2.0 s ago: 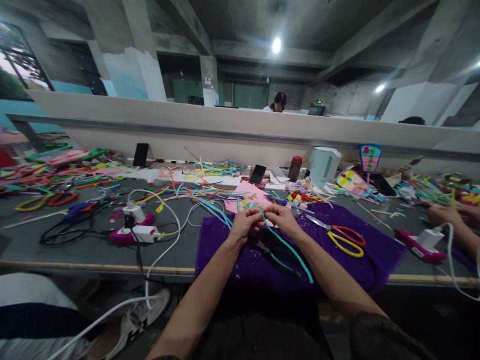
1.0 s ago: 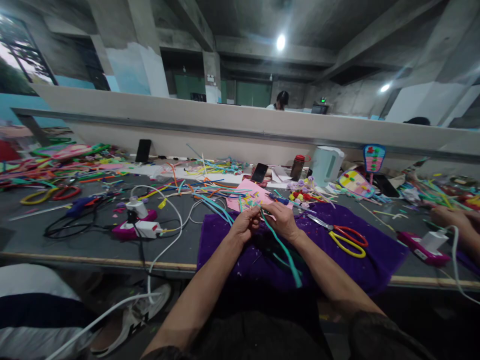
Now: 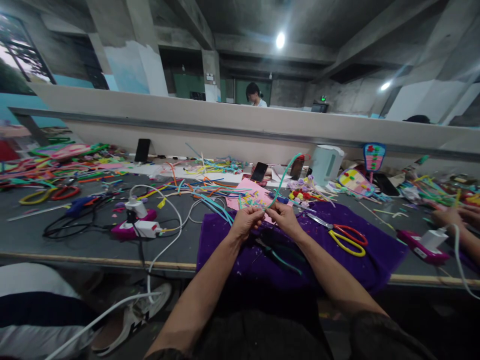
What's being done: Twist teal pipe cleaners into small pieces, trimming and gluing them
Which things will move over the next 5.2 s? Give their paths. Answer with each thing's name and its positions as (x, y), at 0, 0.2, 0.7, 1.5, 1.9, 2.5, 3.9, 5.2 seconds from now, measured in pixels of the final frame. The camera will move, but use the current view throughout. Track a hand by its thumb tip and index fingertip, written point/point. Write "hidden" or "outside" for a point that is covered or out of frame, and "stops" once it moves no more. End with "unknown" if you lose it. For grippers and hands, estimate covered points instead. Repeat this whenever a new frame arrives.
teal pipe cleaner: (280, 186) (282, 188) (284, 189) (273, 221) (277, 209) (275, 209) (264, 211) (269, 218)
left hand: (265, 212)/(264, 215) (265, 212)/(263, 213) (265, 213)/(264, 214) (265, 219)/(262, 222) (268, 215)/(266, 216) (266, 214)/(265, 215) (263, 210)/(266, 211) (267, 223)/(268, 224)
right hand: (267, 211)/(271, 217) (266, 209)/(272, 215) (266, 209)/(270, 216) (271, 216)/(265, 217) (271, 212)/(271, 217) (269, 213)/(268, 216) (266, 212)/(267, 215) (272, 220)/(272, 223)

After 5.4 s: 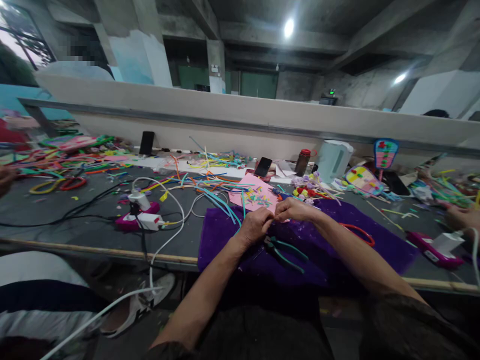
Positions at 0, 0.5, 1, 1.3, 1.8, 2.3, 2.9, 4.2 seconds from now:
teal pipe cleaner: (274, 217) (277, 198) (288, 198) (291, 196) (279, 190) (300, 204) (295, 199) (290, 196)
left hand: (272, 220)/(275, 222) (264, 212)/(263, 212) (269, 216)/(268, 218) (273, 216)/(270, 218) (268, 212)/(265, 214) (273, 221)/(268, 224) (274, 220)/(271, 221) (274, 219)/(272, 220)
right hand: (276, 219)/(279, 223) (276, 215)/(275, 214) (273, 211)/(274, 217) (272, 212)/(276, 217) (284, 208)/(281, 199) (276, 221)/(270, 217) (276, 217)/(279, 224) (274, 216)/(280, 223)

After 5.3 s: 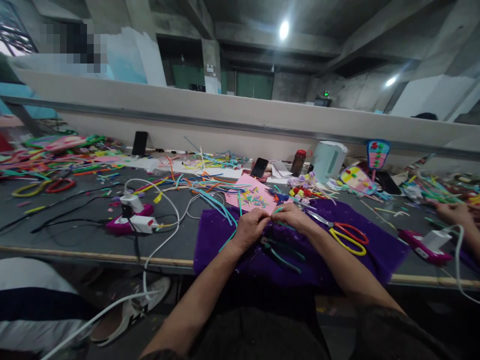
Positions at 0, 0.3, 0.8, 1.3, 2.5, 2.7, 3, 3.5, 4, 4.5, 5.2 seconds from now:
teal pipe cleaner: (278, 209) (276, 217) (298, 242) (301, 240) (270, 218) (272, 219) (306, 237) (275, 188) (284, 196) (270, 218) (267, 214)
left hand: (269, 219)/(271, 218) (268, 220)/(268, 221) (265, 225)/(265, 227) (270, 220)/(266, 224) (268, 222)/(264, 224) (270, 221)/(268, 224) (271, 223)/(273, 224) (263, 212)/(261, 215) (263, 219)/(262, 220) (268, 224)/(263, 227) (265, 215)/(263, 225)
right hand: (271, 217)/(274, 221) (274, 215)/(275, 220) (271, 226)/(261, 217) (271, 221)/(271, 220) (272, 223)/(268, 222) (273, 221)/(273, 224) (275, 222)/(276, 226) (276, 215)/(274, 215) (271, 219)/(264, 216) (273, 223)/(269, 223) (270, 214)/(269, 214)

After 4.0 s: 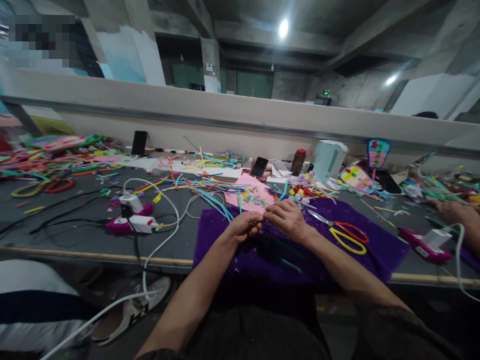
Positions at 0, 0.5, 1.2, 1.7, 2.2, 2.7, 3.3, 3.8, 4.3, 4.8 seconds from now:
teal pipe cleaner: (283, 196) (269, 218) (267, 213) (263, 210) (261, 214) (264, 213) (267, 215) (268, 208) (282, 199) (296, 220)
left hand: (263, 219)/(261, 220) (267, 224)/(263, 226) (265, 215)/(263, 224) (256, 207)/(258, 211) (259, 213)/(257, 214) (262, 214)/(260, 217) (265, 220)/(264, 222) (264, 218)/(264, 220) (261, 216)/(258, 218) (266, 224)/(263, 226)
right hand: (270, 219)/(264, 216) (272, 223)/(269, 223) (270, 213)/(269, 214) (269, 211)/(269, 213) (266, 215)/(266, 216) (268, 216)/(268, 216) (268, 219)/(267, 218) (270, 216)/(270, 199) (270, 216)/(267, 208) (270, 224)/(265, 222)

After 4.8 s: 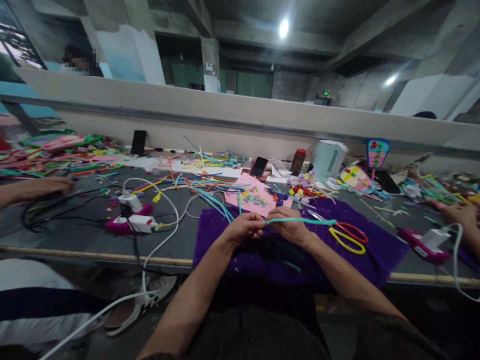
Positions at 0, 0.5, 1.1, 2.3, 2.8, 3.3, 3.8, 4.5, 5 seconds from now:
teal pipe cleaner: (295, 220) (286, 198) (281, 199) (299, 233) (294, 234) (297, 238) (300, 238) (285, 212) (281, 204)
left hand: (265, 223)/(262, 225) (266, 222)/(268, 222) (265, 221)/(267, 223) (264, 215)/(266, 216) (261, 213)/(259, 218) (265, 219)/(266, 215) (266, 223)/(267, 223) (267, 223)/(263, 228) (266, 221)/(264, 224)
right hand: (269, 224)/(265, 221) (270, 216)/(276, 223) (272, 217)/(275, 224) (268, 214)/(275, 217) (270, 214)/(274, 219) (270, 218)/(274, 222) (269, 220)/(273, 225) (270, 224)/(265, 220) (268, 221)/(269, 225)

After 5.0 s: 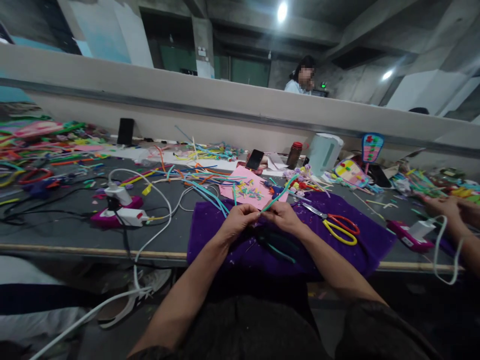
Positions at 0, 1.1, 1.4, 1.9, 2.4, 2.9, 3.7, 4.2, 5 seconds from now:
teal pipe cleaner: (277, 197) (263, 214) (260, 209) (258, 207) (259, 211) (261, 211) (263, 212) (260, 210) (264, 213)
right hand: (264, 214)/(265, 218) (264, 216)/(266, 217) (262, 208)/(269, 213) (263, 212)/(260, 200) (263, 212)/(264, 212) (264, 214)/(265, 216) (264, 213)/(268, 218) (264, 211)/(263, 209) (267, 217)/(267, 218)

